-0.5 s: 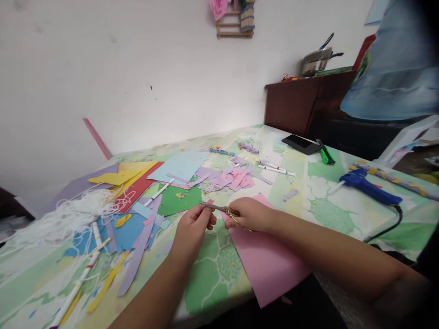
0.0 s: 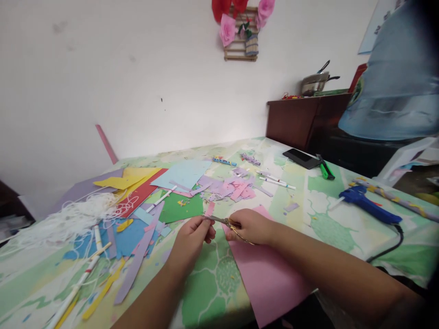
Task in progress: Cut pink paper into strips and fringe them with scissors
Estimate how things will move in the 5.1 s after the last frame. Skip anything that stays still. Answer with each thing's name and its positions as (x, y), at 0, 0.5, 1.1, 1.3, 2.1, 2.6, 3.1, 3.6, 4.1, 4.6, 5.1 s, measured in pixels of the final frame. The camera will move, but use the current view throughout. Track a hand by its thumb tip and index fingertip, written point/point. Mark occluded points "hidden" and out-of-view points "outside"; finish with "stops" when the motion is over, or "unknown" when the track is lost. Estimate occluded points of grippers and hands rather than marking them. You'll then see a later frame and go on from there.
small pink paper strip: (209, 211) (209, 211) (210, 218) (212, 217) (211, 215) (210, 219) (210, 217) (210, 219) (212, 216) (211, 215) (213, 221)

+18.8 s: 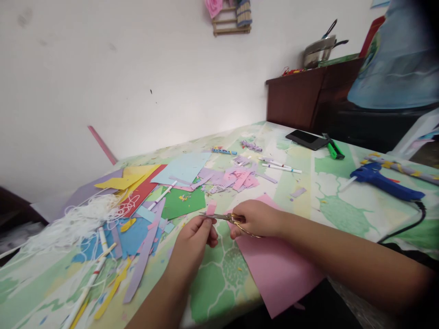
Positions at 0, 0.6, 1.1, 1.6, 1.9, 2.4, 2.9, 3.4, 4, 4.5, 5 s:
gold-handled scissors: (228, 218) (228, 216) (229, 218) (229, 218) (229, 219) (230, 218) (228, 217) (228, 218) (229, 218) (239, 194) (240, 185)
small pink paper strip: (211, 210) (211, 207) (214, 208) (211, 209) (210, 209) (212, 208) (209, 208) (212, 216) (213, 215) (227, 215) (237, 202)
left hand: (213, 217)/(216, 223) (213, 215)/(217, 221) (215, 217)/(219, 224) (215, 219)/(219, 224) (216, 218)/(219, 224) (214, 220)/(218, 226) (212, 217)/(216, 224) (216, 218)/(220, 224) (216, 217)/(218, 224) (222, 222)/(223, 235) (228, 225)/(230, 234)
right hand: (230, 237)/(243, 227) (229, 236)/(243, 227) (230, 237)/(243, 229) (230, 237)/(244, 228) (230, 237)/(242, 229) (231, 239)/(244, 229) (231, 237)/(244, 228) (229, 237)/(242, 228) (231, 236)/(244, 228) (232, 215)/(231, 210) (230, 195)/(234, 194)

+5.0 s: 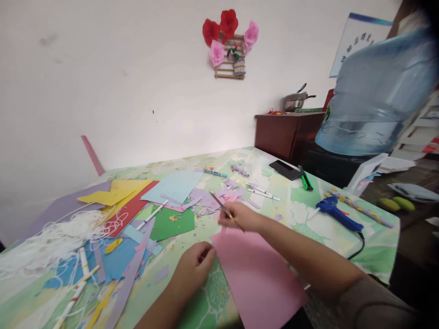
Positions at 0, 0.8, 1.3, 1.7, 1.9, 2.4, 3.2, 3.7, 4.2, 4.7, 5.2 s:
gold-handled scissors: (227, 212) (303, 267) (304, 317) outside outside (317, 289) outside (297, 315) (294, 312) (292, 312) (298, 317)
large pink paper sheet: (257, 274) (257, 274) (254, 319) (251, 318) (260, 311) (259, 297) (250, 257) stops
left hand: (215, 250)/(216, 259) outside outside/(243, 325) outside outside outside/(243, 296) (267, 278)/(263, 272) (265, 278)/(263, 284) (273, 288)/(274, 277) (269, 293)/(273, 279) (269, 294)/(273, 281)
right hand: (218, 221)/(221, 220) (289, 274)/(299, 280) unknown

